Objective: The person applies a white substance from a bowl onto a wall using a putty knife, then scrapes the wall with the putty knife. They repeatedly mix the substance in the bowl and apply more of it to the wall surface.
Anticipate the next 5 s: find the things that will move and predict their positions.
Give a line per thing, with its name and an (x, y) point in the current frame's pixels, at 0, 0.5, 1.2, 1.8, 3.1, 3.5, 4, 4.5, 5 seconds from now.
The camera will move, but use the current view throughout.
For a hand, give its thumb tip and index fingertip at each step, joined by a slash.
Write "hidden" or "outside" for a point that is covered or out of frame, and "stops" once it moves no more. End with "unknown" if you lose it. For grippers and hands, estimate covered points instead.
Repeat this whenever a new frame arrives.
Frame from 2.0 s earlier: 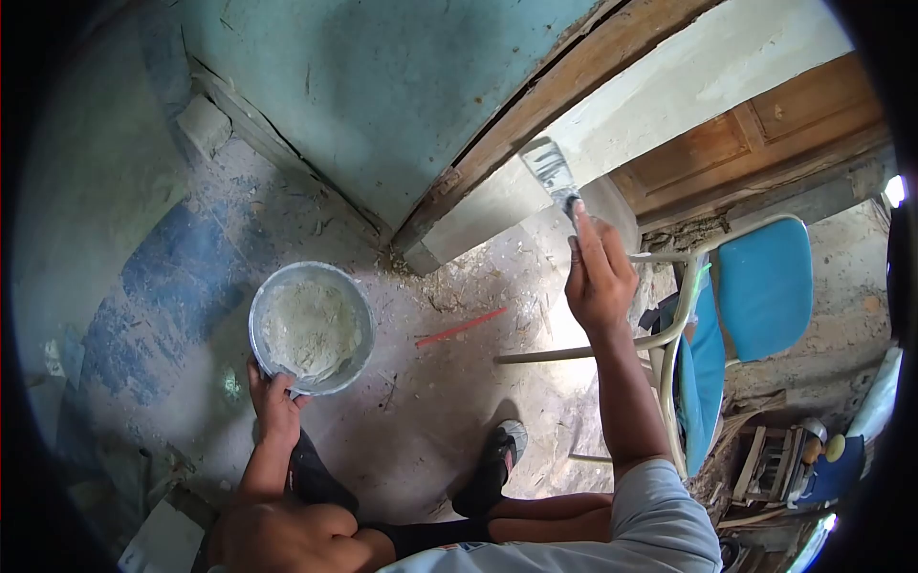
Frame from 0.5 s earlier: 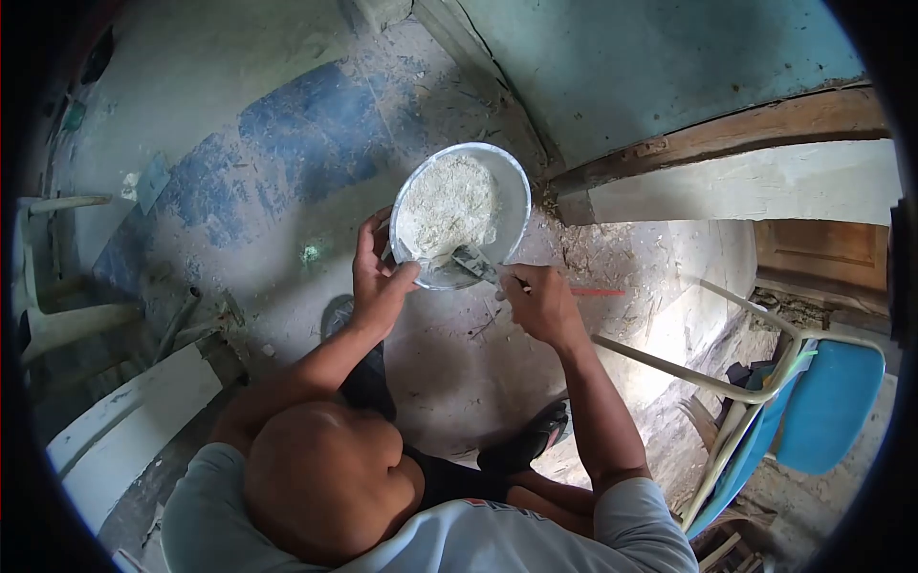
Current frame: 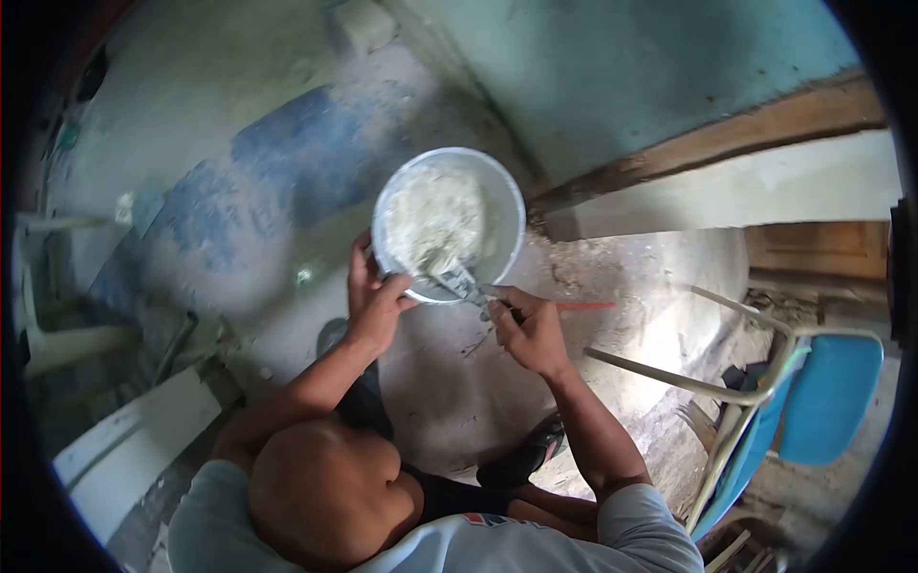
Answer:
round bowl of white putty: (449, 226) (497, 217) (463, 224) (456, 231) (452, 237) (450, 238) (455, 238) (468, 231) (465, 216)
metal putty knife: (478, 297) (533, 296) (652, 248) (598, 277) (717, 217) (685, 241) (740, 218) (581, 277) (481, 284)
left hand: (408, 281)/(381, 230) (447, 263)/(430, 217) (422, 267)/(403, 226) (414, 275)/(397, 231) (410, 282)/(392, 239) (409, 284)/(391, 239) (413, 283)/(395, 239) (422, 279)/(398, 229) (425, 276)/(393, 220)
right hand: (493, 310)/(487, 297) (537, 321)/(549, 299) (661, 262)/(657, 259) (592, 279)/(600, 265) (713, 250)/(725, 240) (685, 267)/(701, 256) (743, 250)/(753, 243) (578, 294)/(579, 276) (498, 306)/(507, 299)

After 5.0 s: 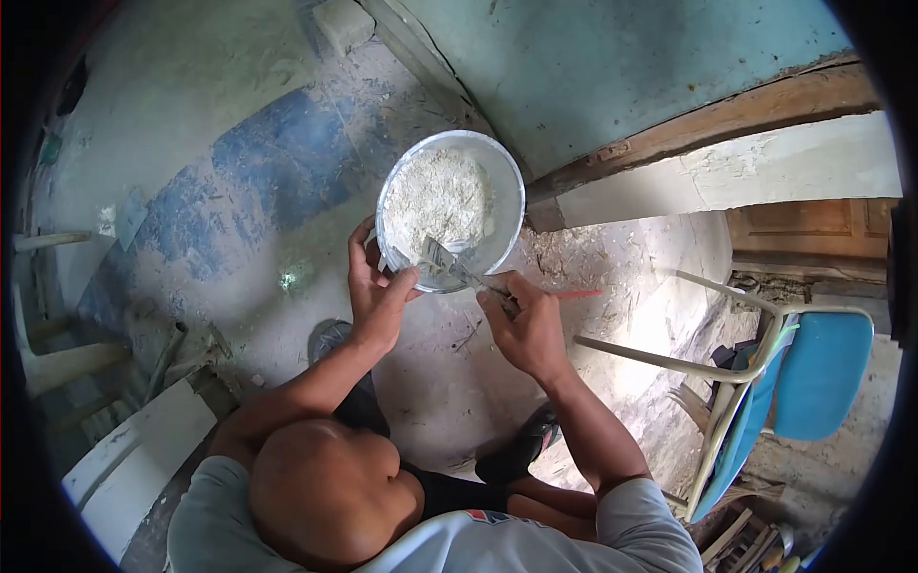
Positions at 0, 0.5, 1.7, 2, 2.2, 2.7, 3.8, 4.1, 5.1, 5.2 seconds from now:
metal putty knife: (469, 278) (500, 261) (767, 228) (732, 213) (727, 206) (798, 209) (760, 216) (801, 226) (808, 227) (751, 230)
right hand: (487, 298)/(495, 291) (518, 284)/(525, 276) (773, 252)/(778, 245) (740, 246)/(749, 235) (731, 236)/(741, 224) (788, 240)/(796, 231) (761, 247)/(772, 244) (793, 258)/(805, 256) (801, 264)/(813, 258) (757, 260)/(767, 253)

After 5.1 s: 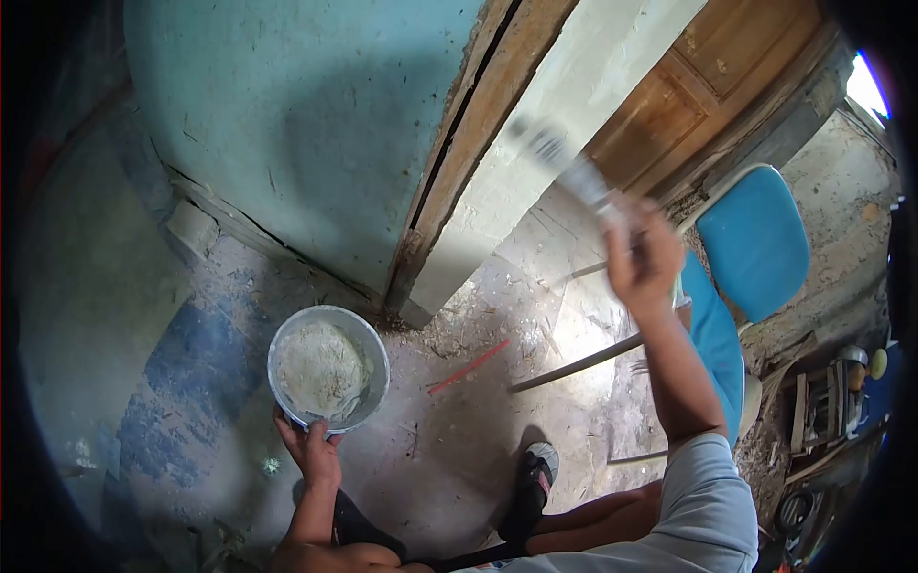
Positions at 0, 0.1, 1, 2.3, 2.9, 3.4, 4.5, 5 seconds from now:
metal putty knife: (588, 186) (538, 233) (567, 214) (621, 154) (537, 235) (560, 222) (594, 185) (551, 193)
right hand: (605, 220)/(612, 207) (562, 252)/(565, 239) (596, 234)/(603, 219) (644, 185)/(647, 168) (568, 247)/(565, 239) (593, 234)/(589, 219) (615, 218)/(616, 208) (570, 224)/(565, 196)

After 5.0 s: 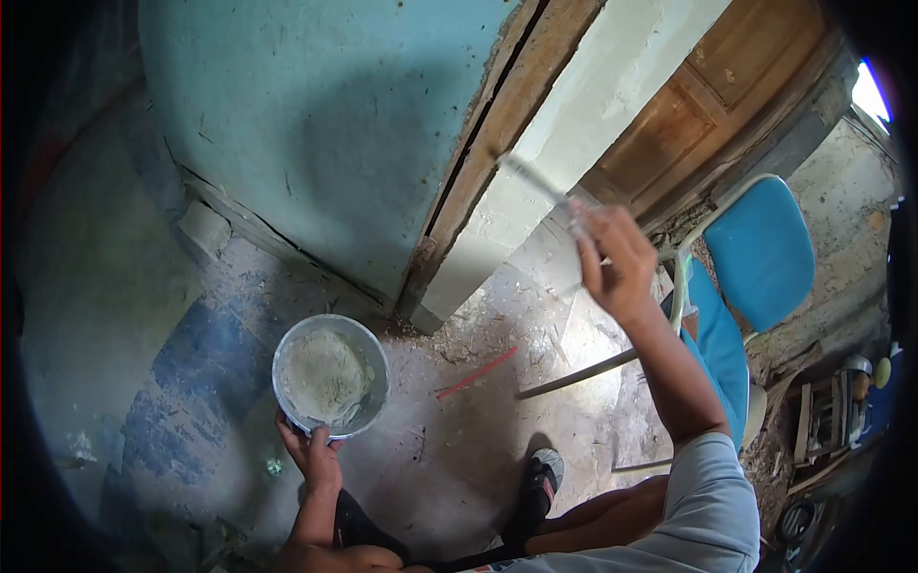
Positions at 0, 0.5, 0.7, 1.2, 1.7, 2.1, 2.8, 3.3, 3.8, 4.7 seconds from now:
metal putty knife: (564, 203) (535, 247) (582, 195) (618, 179) (603, 176) (580, 211) (502, 277) (527, 248) (537, 239) (550, 227)
right hand: (581, 234)/(577, 207) (556, 270)/(544, 247) (597, 231)/(594, 203) (625, 221)/(624, 195) (626, 211)/(625, 179) (611, 238)/(607, 208) (521, 294)/(519, 280) (546, 270)/(543, 253) (562, 262)/(556, 246) (570, 250)/(563, 229)

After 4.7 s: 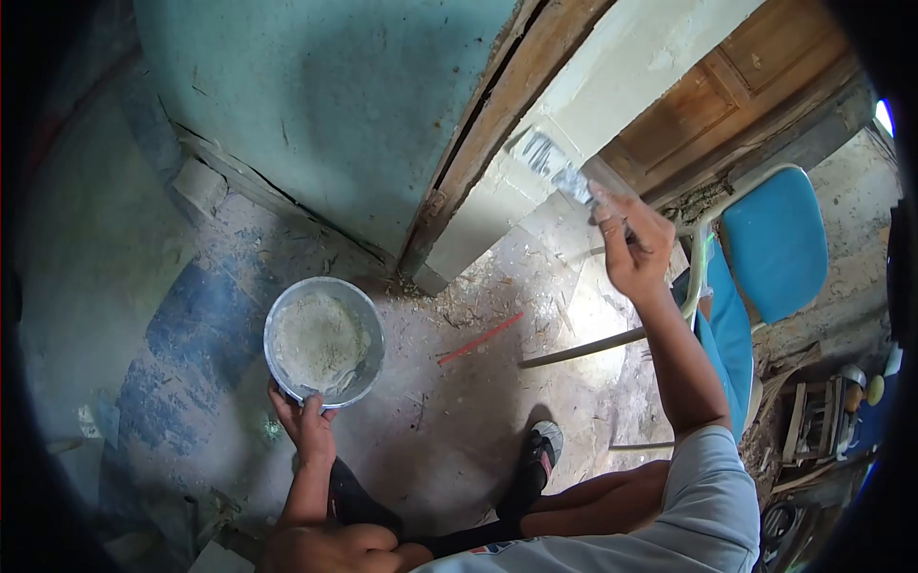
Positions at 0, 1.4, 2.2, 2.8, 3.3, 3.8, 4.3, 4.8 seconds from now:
round bowl of white putty: (324, 342) (326, 344) (339, 332) (343, 335) (345, 334) (348, 330) (334, 319) (331, 326)
metal putty knife: (577, 186) (524, 229) (401, 339) (380, 368) (397, 364) (398, 367) (431, 341) (540, 215)
left hand: (317, 402)/(277, 370) (318, 403)/(276, 370) (327, 393)/(287, 359) (330, 395)/(289, 358) (334, 391)/(291, 354) (346, 388)/(292, 350) (333, 383)/(289, 347) (327, 392)/(285, 353)
right hand: (597, 213)/(591, 189) (544, 250)/(541, 235) (428, 347)/(413, 335) (409, 373)/(391, 364) (423, 362)/(414, 357) (416, 370)/(411, 367) (457, 350)/(446, 345) (566, 246)/(551, 222)

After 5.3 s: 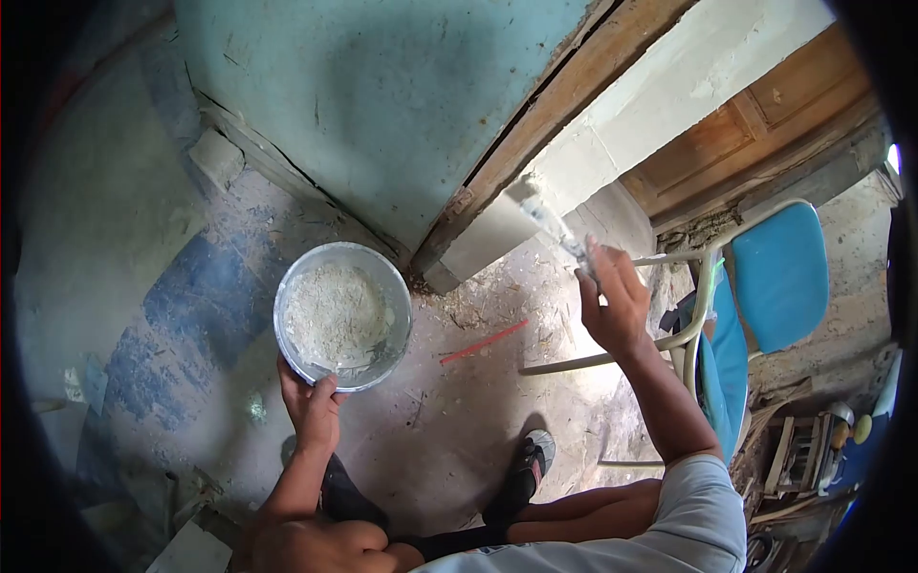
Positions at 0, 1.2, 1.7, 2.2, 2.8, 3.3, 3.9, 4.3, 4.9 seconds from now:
metal putty knife: (571, 246) (551, 220) (549, 221) (534, 237) (577, 198) (581, 195) (550, 222) (572, 200) (584, 201)
right hand: (582, 271)/(579, 241) (568, 249)/(560, 233) (569, 247)/(561, 232) (557, 256)/(545, 243) (590, 237)/(582, 217) (596, 236)/(589, 214) (569, 247)/(557, 232) (593, 236)/(582, 217) (599, 235)/(588, 218)

